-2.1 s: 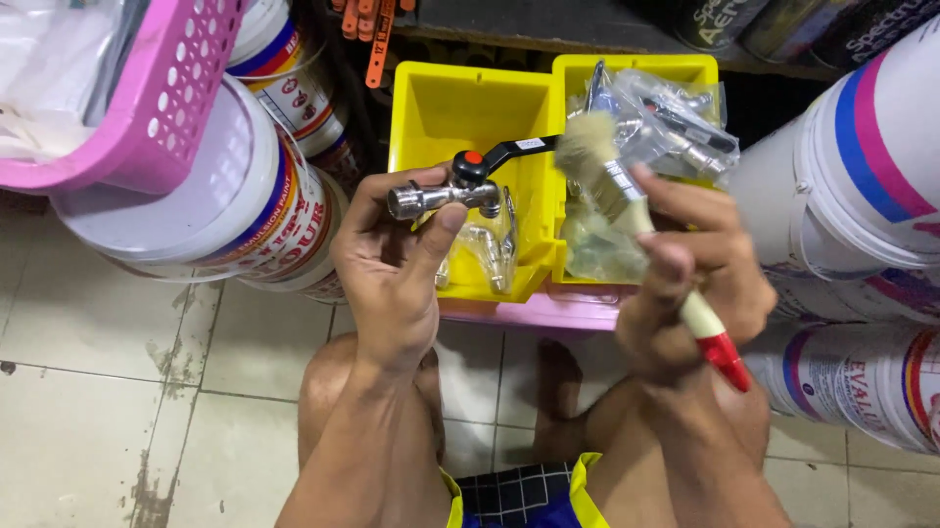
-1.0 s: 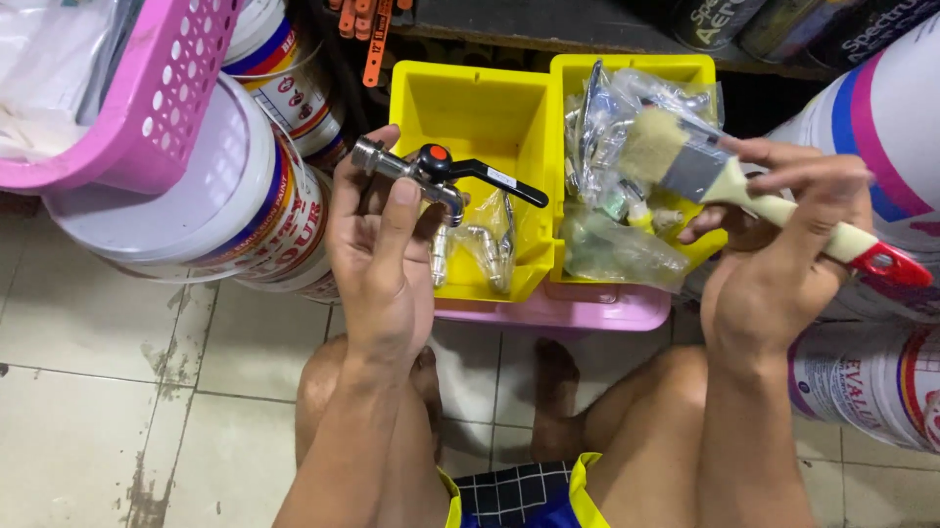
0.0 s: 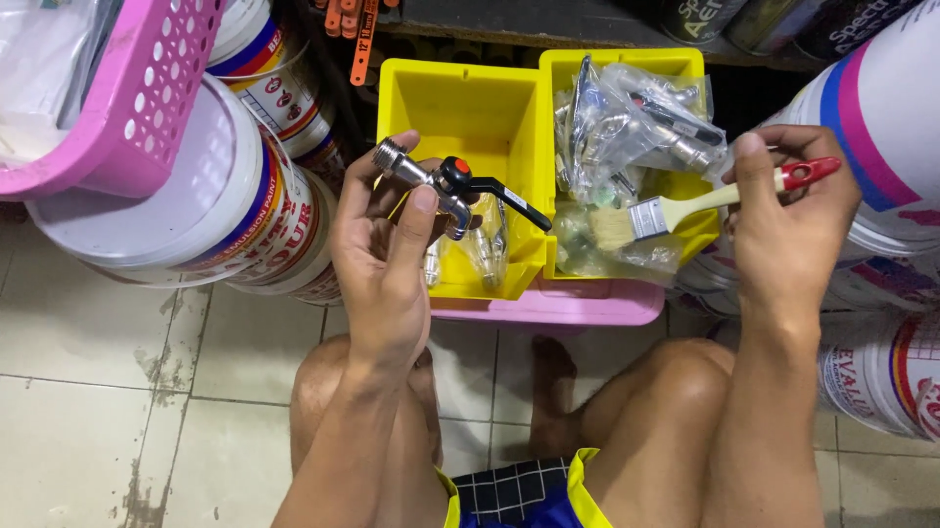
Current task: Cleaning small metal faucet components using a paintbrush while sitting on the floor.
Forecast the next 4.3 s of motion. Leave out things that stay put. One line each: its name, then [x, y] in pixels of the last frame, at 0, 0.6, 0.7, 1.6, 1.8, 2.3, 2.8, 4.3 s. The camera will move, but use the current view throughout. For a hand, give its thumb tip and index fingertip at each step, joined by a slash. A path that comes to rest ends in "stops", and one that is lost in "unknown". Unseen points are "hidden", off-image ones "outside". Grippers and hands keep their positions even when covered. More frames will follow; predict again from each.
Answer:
chrome faucet with black lever: [444, 188] [453, 194] [454, 195] [461, 198] [461, 199] [469, 200] [470, 199] [487, 211]
paintbrush with red-tipped handle: [693, 207] [682, 218] [678, 217] [658, 155] [657, 159] [640, 173] stops
left hand: [433, 199]/[409, 139] [440, 204]/[416, 145] [442, 204]/[423, 146] [454, 210]/[433, 149] [456, 210]/[433, 152] [462, 211]/[441, 150] [461, 208]/[444, 150] [507, 250]/[481, 159]
right hand: [750, 143]/[759, 139] [750, 147]/[800, 114] [757, 153]/[765, 139] [704, 166]/[738, 127] [703, 164]/[736, 134] [685, 189]/[724, 132] [607, 292]/[612, 223] [530, 230]/[525, 228]

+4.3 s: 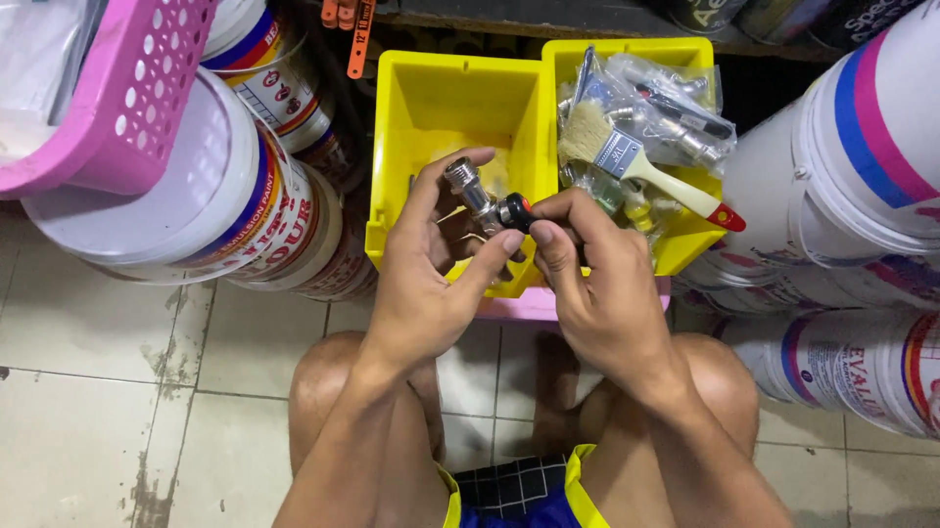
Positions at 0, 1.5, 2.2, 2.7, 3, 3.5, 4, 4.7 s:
chrome faucet with black lever: [492, 210] [512, 246] [447, 187] [457, 191] [479, 218] stops
paintbrush with red-tipped handle: [646, 170] [646, 170] [655, 172] [648, 171] [765, 172] [660, 245] [661, 241] [596, 213]
left hand: [513, 249]/[487, 156] [495, 253]/[519, 230] [477, 220]/[447, 157] [489, 221]/[455, 142] [492, 249]/[493, 179] [497, 252]/[497, 162] [492, 238]/[500, 160] [480, 215]/[467, 166]
right hand: [536, 229]/[531, 227] [547, 252]/[557, 296] [684, 207]/[731, 148] [668, 186]/[691, 167] [911, 191]/[890, 172] [732, 257]/[747, 242] [717, 261]/[735, 243] [661, 196]/[660, 194]

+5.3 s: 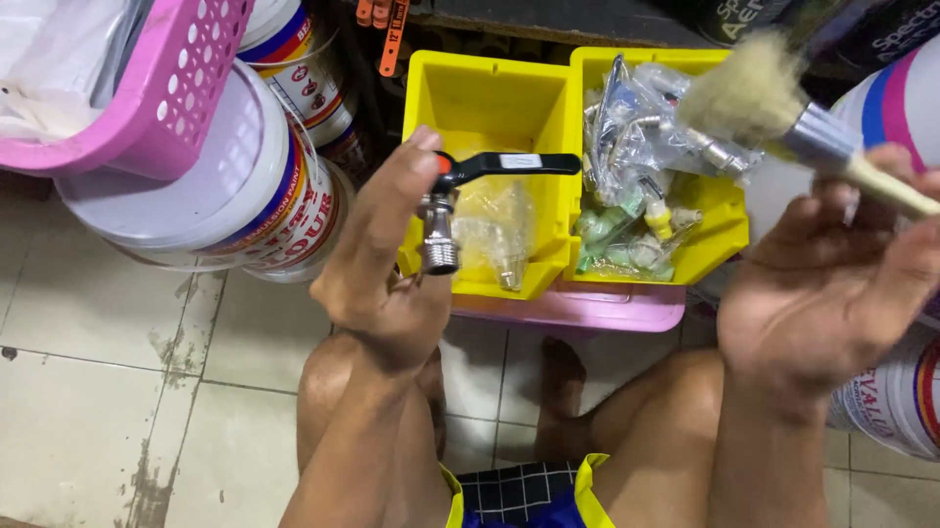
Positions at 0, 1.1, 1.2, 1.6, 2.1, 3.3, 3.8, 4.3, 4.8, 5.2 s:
chrome faucet with black lever: [445, 199] [456, 245] [472, 208] [486, 204] [482, 195] [475, 249] [481, 265] [511, 268] [488, 272] [474, 286]
paintbrush with red-tipped handle: [840, 154] [822, 232] [828, 235] [635, 230] [664, 206] [617, 268] [654, 296] [728, 267] [628, 302] [630, 306]
left hand: [459, 198]/[432, 169] [477, 233]/[455, 214] [502, 220]/[450, 164] [512, 231]/[484, 191] [502, 220]/[480, 189] [499, 261]/[499, 230] [499, 280]/[504, 237] [526, 284]/[532, 244] [502, 286]/[508, 243] [486, 301]/[498, 256]
right hand: [898, 204]/[877, 181] outside/[929, 246] outside/[938, 254] [670, 295]/[678, 270] [695, 262]/[727, 260] [638, 338]/[637, 326] [674, 339]/[683, 339] [730, 323]/[726, 321] [657, 350]/[660, 344] [679, 355]/[675, 352]

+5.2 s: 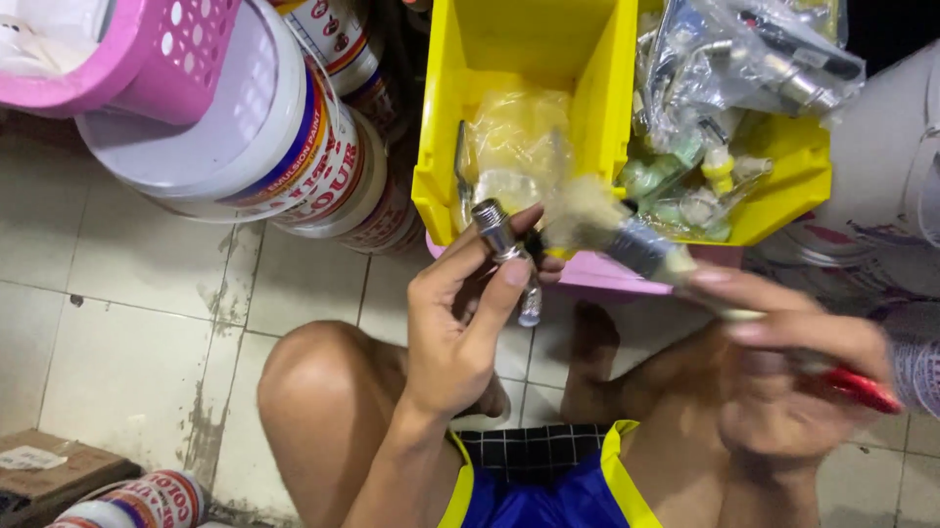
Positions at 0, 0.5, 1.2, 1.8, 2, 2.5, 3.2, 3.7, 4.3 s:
chrome faucet with black lever: [511, 254] [512, 248] [534, 199] [529, 200] [536, 201] [486, 204] [518, 212] [539, 250] [521, 233]
paintbrush with red-tipped handle: [698, 282] [718, 271] [709, 256] [718, 249] [864, 203] [855, 202] [797, 194] [806, 193] [806, 193]
left hand: [525, 272]/[538, 219] [529, 268]/[547, 262] [550, 220]/[557, 167] [542, 218]/[548, 166] [557, 236]/[559, 187] [515, 233]/[491, 180] [535, 241]/[527, 181] [555, 266]/[547, 205] [524, 247]/[516, 198]
right hand: [751, 339]/[745, 335] [737, 322]/[746, 307] [749, 338]/[760, 316] [689, 371]/[732, 314] [867, 268]/[879, 258] [925, 218]/outside [845, 178]/outside [594, 304]/[575, 254] [617, 263]/[637, 205]

